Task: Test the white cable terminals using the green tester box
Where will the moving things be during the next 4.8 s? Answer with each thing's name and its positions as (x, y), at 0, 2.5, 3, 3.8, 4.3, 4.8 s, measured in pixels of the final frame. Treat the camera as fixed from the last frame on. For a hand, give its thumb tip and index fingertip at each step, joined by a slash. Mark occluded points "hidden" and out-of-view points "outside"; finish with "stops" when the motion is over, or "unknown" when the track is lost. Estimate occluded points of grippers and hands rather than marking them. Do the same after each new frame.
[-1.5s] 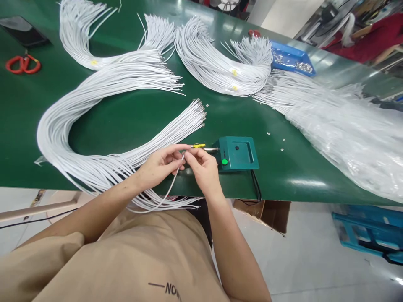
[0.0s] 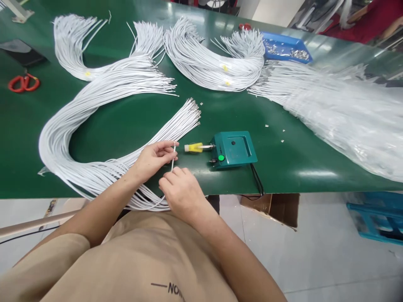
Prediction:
single white cable: hidden hidden hidden (198, 200) (199, 213) (171, 201)
left hand: (180, 155)/(178, 145) (128, 173)/(125, 157) (165, 228)/(174, 222) (193, 221)/(198, 214) (203, 225)/(201, 216) (180, 197)/(177, 179)
right hand: (165, 184)/(166, 188) (229, 227)/(230, 224) (213, 191)/(209, 194) (209, 200)/(208, 200) (222, 215)/(213, 210) (185, 190)/(183, 187)

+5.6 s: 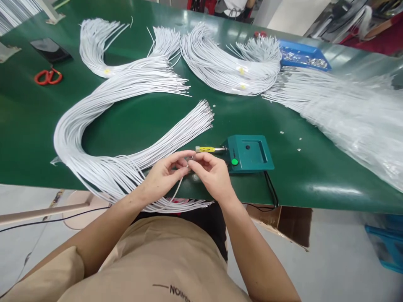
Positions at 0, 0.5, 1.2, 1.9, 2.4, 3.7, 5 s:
single white cable: (181, 179) (190, 169) (192, 168) (179, 183) (206, 238) hidden hidden
bunch of white cables: (117, 181) (117, 181) (117, 181) (117, 181) (117, 181) (49, 26) (105, 104)
left hand: (190, 168)/(195, 155) (197, 158)/(195, 145) (196, 158)/(197, 146) (184, 176)/(187, 163) unknown
right hand: (192, 161)/(190, 159) (213, 148)/(211, 148) (214, 150)/(212, 148) (201, 179)/(199, 182) (175, 196)/(176, 187) (194, 199)/(191, 187) (196, 196)/(190, 194)

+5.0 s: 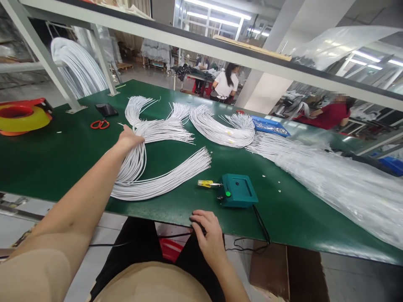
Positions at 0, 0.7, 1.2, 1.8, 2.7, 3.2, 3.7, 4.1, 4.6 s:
bunch of white cables: hidden hidden (182, 171) (174, 155) (201, 173) (180, 195) (181, 190) (182, 190) (183, 187)
left hand: (146, 141)/(129, 127) (147, 133)/(137, 126) (184, 186)/(180, 168) (177, 157)/(177, 156) (212, 183)/(222, 180) (191, 199)/(190, 197) (197, 196)/(191, 198) (196, 198)/(192, 200) (198, 194)/(192, 195)
right hand: (196, 223)/(191, 221) (197, 223)/(191, 222) (197, 222)/(191, 219) (196, 221)/(192, 218) (196, 212)/(195, 211) (191, 188)/(189, 192) (198, 184)/(198, 186) (195, 187)/(197, 190) (202, 186)/(198, 188)

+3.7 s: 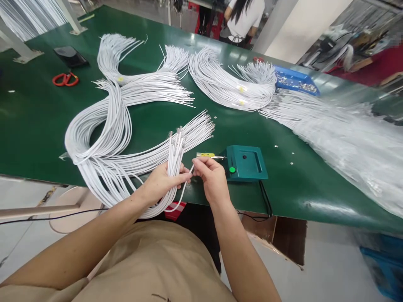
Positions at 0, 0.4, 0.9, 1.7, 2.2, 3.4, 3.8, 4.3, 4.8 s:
bunch of white cables: (174, 166) (176, 166) (177, 163) (177, 164) (176, 164) (185, 154) (185, 153) (185, 155) (178, 153)
left hand: (194, 174)/(188, 175) (193, 175)/(188, 177) (195, 171)/(188, 172) (195, 172)/(189, 174) (194, 172)/(188, 173) (200, 162)/(198, 149) (201, 161)/(198, 149) (198, 164)/(197, 151) (195, 163)/(192, 150)
right hand: (195, 159)/(195, 161) (192, 163)/(194, 166) (202, 161)/(196, 164) (201, 162)/(198, 164) (206, 155)/(194, 159) (214, 156)/(212, 155) (214, 157)/(211, 156) (212, 157)/(210, 152) (187, 187)/(183, 191)

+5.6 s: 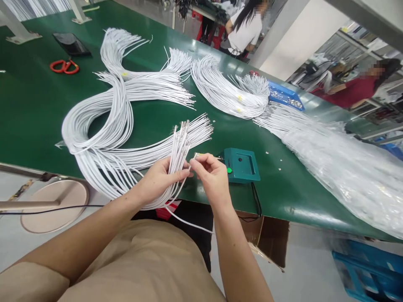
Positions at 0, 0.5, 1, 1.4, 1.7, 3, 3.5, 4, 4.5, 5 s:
bunch of white cables: (177, 162) (175, 160) (174, 160) (174, 163) (173, 161) (185, 152) stops
left hand: (191, 171)/(189, 168) (189, 172)/(185, 171) (189, 171)/(184, 170) (190, 173)/(185, 172) (189, 172)/(183, 171) (200, 160)/(196, 150) (201, 161)/(199, 153) (200, 162)/(198, 151) stops
right hand: (191, 159)/(194, 165) (207, 152)/(201, 157) (194, 162)/(191, 166) (194, 154)/(191, 163) (197, 160)/(191, 162) (215, 158)/(211, 159) (201, 153)/(198, 155) (201, 155)/(198, 158) (215, 157)/(209, 160) (212, 156)/(210, 149)

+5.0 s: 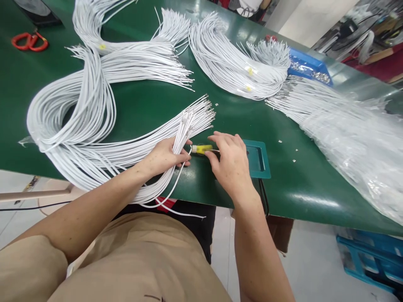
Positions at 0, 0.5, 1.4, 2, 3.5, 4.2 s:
bunch of white cables: (179, 144) (171, 146) (165, 154) (163, 159) (180, 142) (173, 140)
left hand: (193, 157)/(192, 144) (188, 161)/(187, 149) (183, 169)/(178, 166) (184, 172)/(177, 171) (194, 153)/(193, 142) (191, 154)/(188, 141)
right hand: (211, 149)/(209, 140) (168, 191)/(167, 194) (183, 161)/(182, 162) (186, 155)/(184, 166) (215, 150)/(210, 153) (192, 172)/(187, 168)

